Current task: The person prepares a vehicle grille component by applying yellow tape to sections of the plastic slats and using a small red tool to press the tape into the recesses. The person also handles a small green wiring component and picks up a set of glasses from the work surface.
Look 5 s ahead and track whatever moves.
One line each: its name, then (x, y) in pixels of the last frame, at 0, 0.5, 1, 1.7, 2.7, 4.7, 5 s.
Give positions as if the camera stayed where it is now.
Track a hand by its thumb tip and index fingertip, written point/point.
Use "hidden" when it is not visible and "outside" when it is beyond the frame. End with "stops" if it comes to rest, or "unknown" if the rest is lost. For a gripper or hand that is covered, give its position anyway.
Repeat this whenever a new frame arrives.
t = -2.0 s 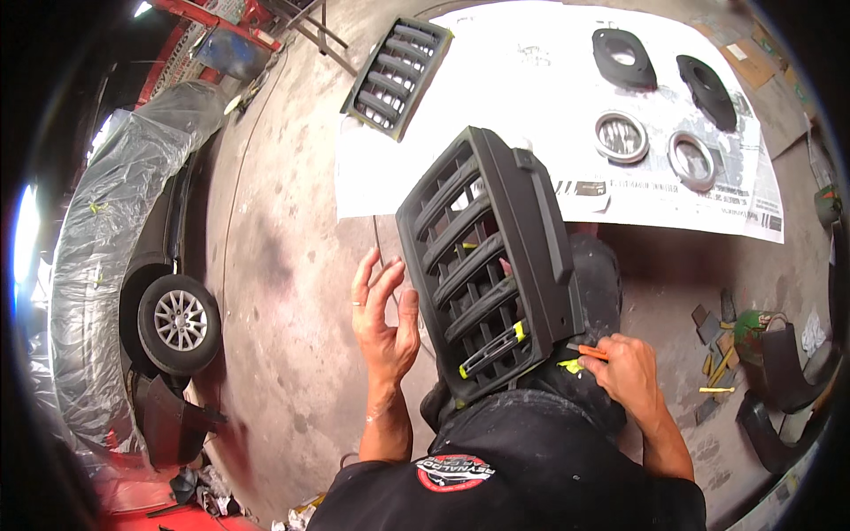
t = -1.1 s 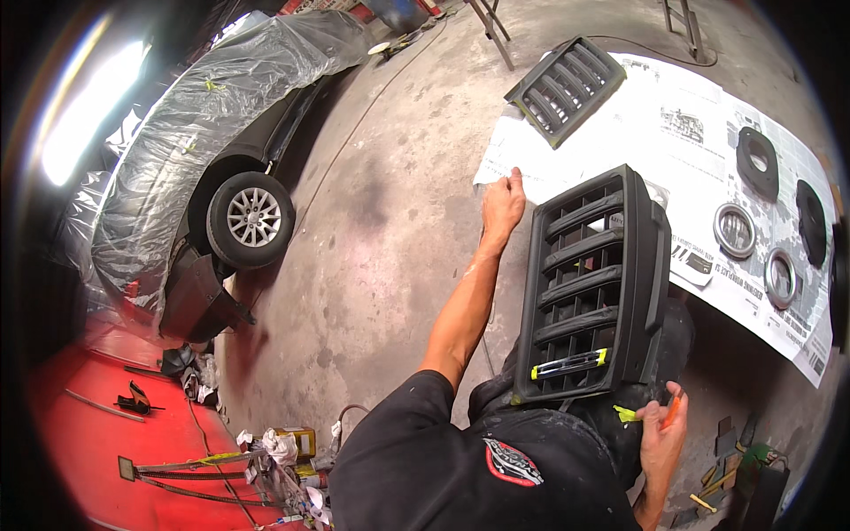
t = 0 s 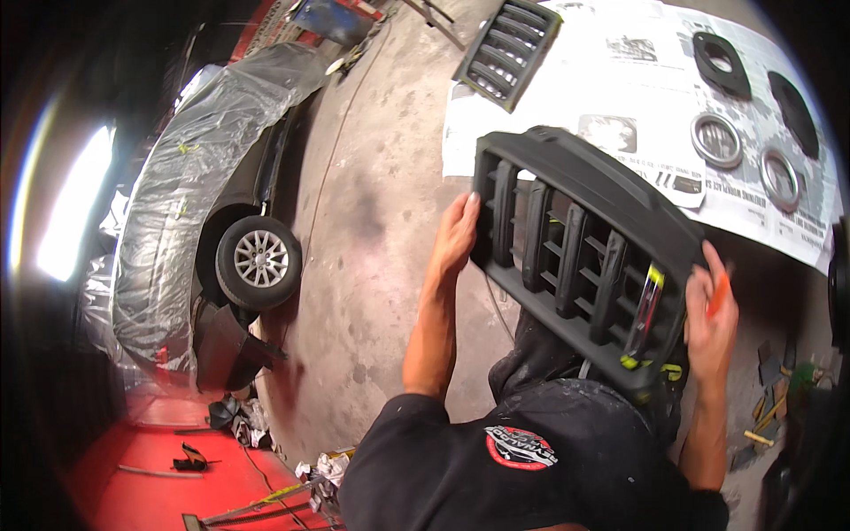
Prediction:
dark gray slatted grille with one chrome slat: (584, 252) (580, 307) (591, 296) (604, 294) (597, 294) (615, 298) (609, 296)
orange utility knife: (719, 295) (709, 271) (743, 301) (689, 352) (668, 335) (712, 344) (714, 325)
left hand: (476, 196)/(486, 206) (486, 328)/(492, 324) (556, 297)/(554, 273) (624, 295)/(633, 275) (615, 311)/(644, 304) (656, 309)/(656, 305) (652, 310)/(653, 304)
right hand: (693, 284)/(705, 249) (686, 266)/(694, 253) (731, 301)/(740, 281) (688, 356)/(693, 348) (676, 362)/(679, 329) (711, 350)/(719, 324) (665, 335)/(736, 308)

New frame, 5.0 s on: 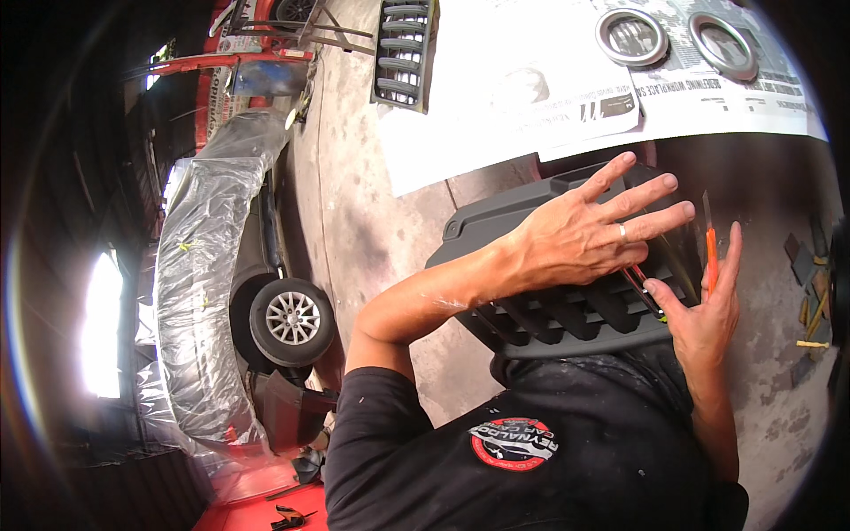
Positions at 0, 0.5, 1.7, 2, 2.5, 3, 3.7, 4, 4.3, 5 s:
dark gray slatted grille with one chrome slat: (564, 265) (555, 263) (554, 262) (550, 262) (537, 266) (545, 268) (581, 266) (573, 267) stops
orange utility knife: (711, 252) (704, 240) (687, 229) (691, 227) (695, 223) (760, 245) (757, 246) (651, 264) (640, 262) (643, 268)
piece of yellow masking tape: (616, 247) (616, 247) hidden hidden (606, 291) (597, 292) hidden hidden hidden hidden
left hand: (628, 261)/(628, 252) (562, 238)/(582, 228) (617, 258)/(614, 243) (594, 258)/(600, 245) (578, 305)/(588, 295) (595, 311)/(582, 304) (612, 307)/(601, 278) (615, 317)/(592, 281) (615, 318)/(598, 284) (619, 320)/(603, 287)
right hand: (655, 282)/(733, 222) (655, 275)/(733, 210) (642, 274)/(713, 196) (649, 266)/(717, 192) (649, 263)/(717, 190) (757, 262)/(764, 219) (745, 283)/(726, 259) (656, 304)/(658, 304) (654, 290)/(659, 284) (658, 294)/(661, 289)

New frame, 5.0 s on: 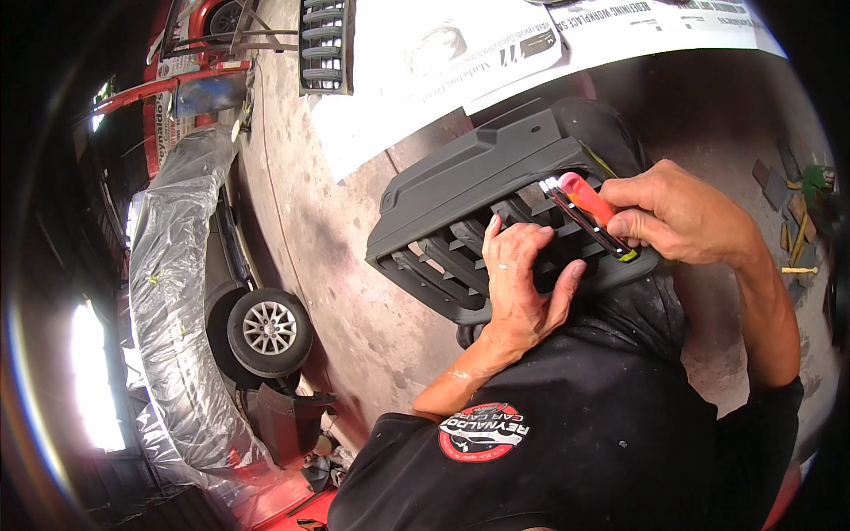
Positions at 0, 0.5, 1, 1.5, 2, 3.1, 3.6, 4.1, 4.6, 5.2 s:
orange utility knife: (591, 203) (586, 208) (576, 233) (584, 200) (600, 195) (581, 216) (643, 156) (718, 154) (729, 167) (724, 165)
piece of yellow masking tape: hidden (537, 233) (525, 238) (522, 240) (573, 220) (574, 227) (613, 233) (601, 241) (588, 249) hidden
left hand: (577, 265)/(550, 231) (577, 265)/(574, 239) (563, 258)/(557, 237) (564, 262)/(567, 244) (609, 266)/(600, 252) (611, 261)/(598, 251) (623, 269)/(628, 256) (618, 271)/(629, 251) (604, 273)/(606, 260) (623, 274)/(631, 250)
right hand: (613, 229)/(616, 223) (609, 231)/(612, 227) (604, 241)/(605, 240) (616, 226)/(622, 228) (626, 222)/(637, 220) (621, 238)/(611, 228) (649, 194)/(646, 196) (704, 183)/(693, 175) (714, 200)/(705, 181) (705, 205)/(698, 179)

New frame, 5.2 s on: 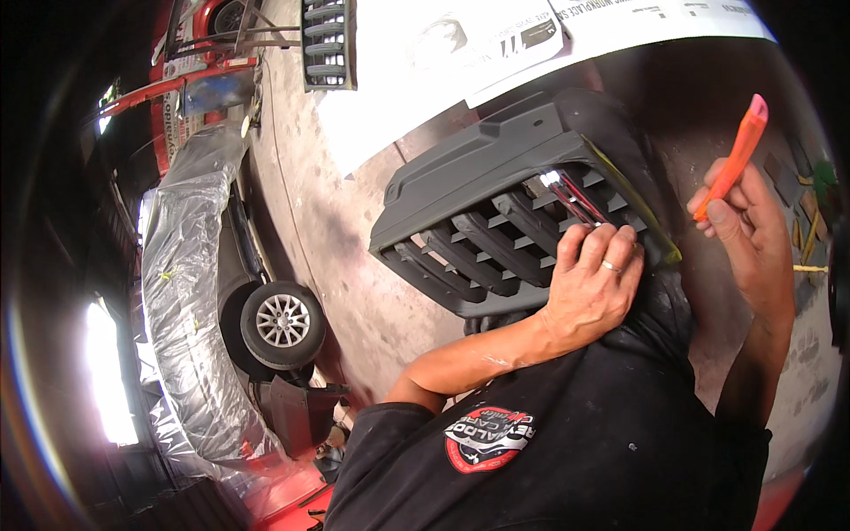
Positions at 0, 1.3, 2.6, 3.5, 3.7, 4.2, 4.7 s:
dark gray slatted grille with one chrome slat: (518, 212) (499, 217) (508, 212) (481, 216) (464, 220) (457, 226) (457, 222)
orange utility knife: (732, 162) (751, 182) (676, 225) (621, 268) (580, 283) (556, 278) (575, 265)
left hand: (629, 272)/(637, 248) (638, 283)/(645, 252) (621, 270)/(626, 250) (552, 292)/(571, 273) (524, 308)/(531, 278) (514, 292)/(516, 261) (508, 280)/(507, 260)
right hand: (712, 203)/(705, 176) (735, 213)/(736, 189) (663, 242)/(659, 239) (611, 275)/(632, 290) (579, 290)/(600, 298) (553, 287)/(578, 294) (559, 276)/(590, 295)

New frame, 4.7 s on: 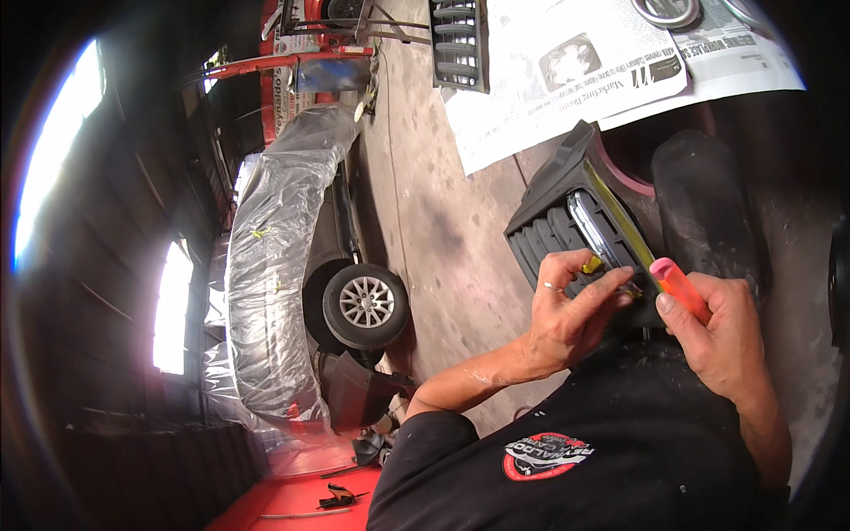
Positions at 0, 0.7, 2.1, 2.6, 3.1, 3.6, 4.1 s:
dark gray slatted grille with one chrome slat: (579, 232) (582, 230) (593, 234) (596, 233) (603, 234) (584, 221) (584, 221)
orange utility knife: (681, 289) (688, 291) (721, 291) (734, 286) (758, 284) (744, 256) (734, 250)
piece of yellow masking tape: (591, 265) (624, 279) (640, 256) (614, 236) (629, 224) (703, 246) hidden
piece of yellow masking tape: hidden hidden hidden hidden (635, 257) (682, 263) hidden
left hand: (616, 297)/(622, 275) (627, 301)/(638, 282) (620, 313)/(646, 306) (616, 287)/(620, 275) (617, 254)/(625, 226) (652, 246)/(691, 239) (688, 272)/(694, 204)
right hand: (666, 297)/(689, 322) (671, 296)/(685, 318) (699, 294)/(707, 320) (713, 291)/(720, 313) (746, 291)/(754, 295) (709, 261)/(709, 239) (717, 247)/(722, 234)

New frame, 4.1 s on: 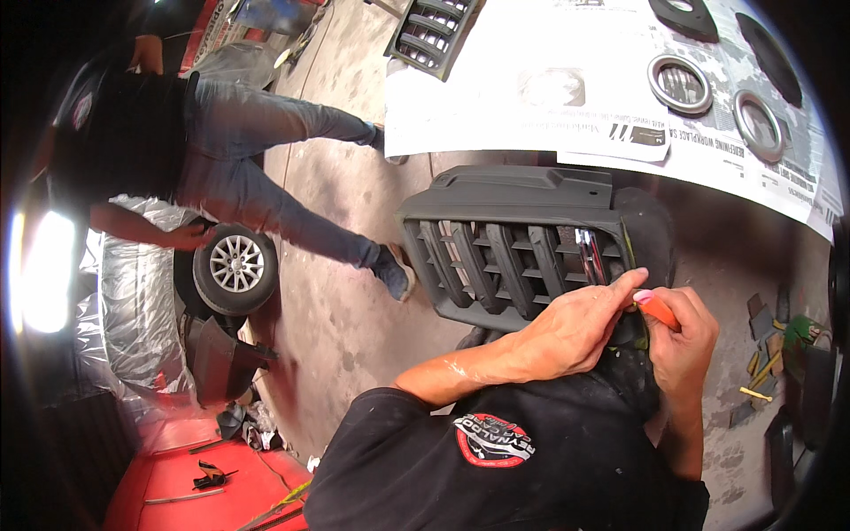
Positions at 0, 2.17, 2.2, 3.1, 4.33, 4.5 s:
dark gray slatted grille with one chrome slat: (521, 246) (534, 267) (535, 269) (531, 261) (535, 257) (536, 254)
orange utility knife: (657, 309) (686, 292) (691, 293) (683, 296) (700, 298) (699, 298)
left hand: (609, 317)/(639, 267) (384, 253)/(423, 237) (389, 256)/(424, 242) (554, 270)/(550, 253) (565, 267)/(560, 254) (562, 268)/(563, 248)
right hand: (642, 303)/(650, 293) (670, 291)/(676, 312) (674, 291)/(680, 312) (664, 289)/(668, 281) (682, 292)/(686, 284) (685, 292)/(688, 282)

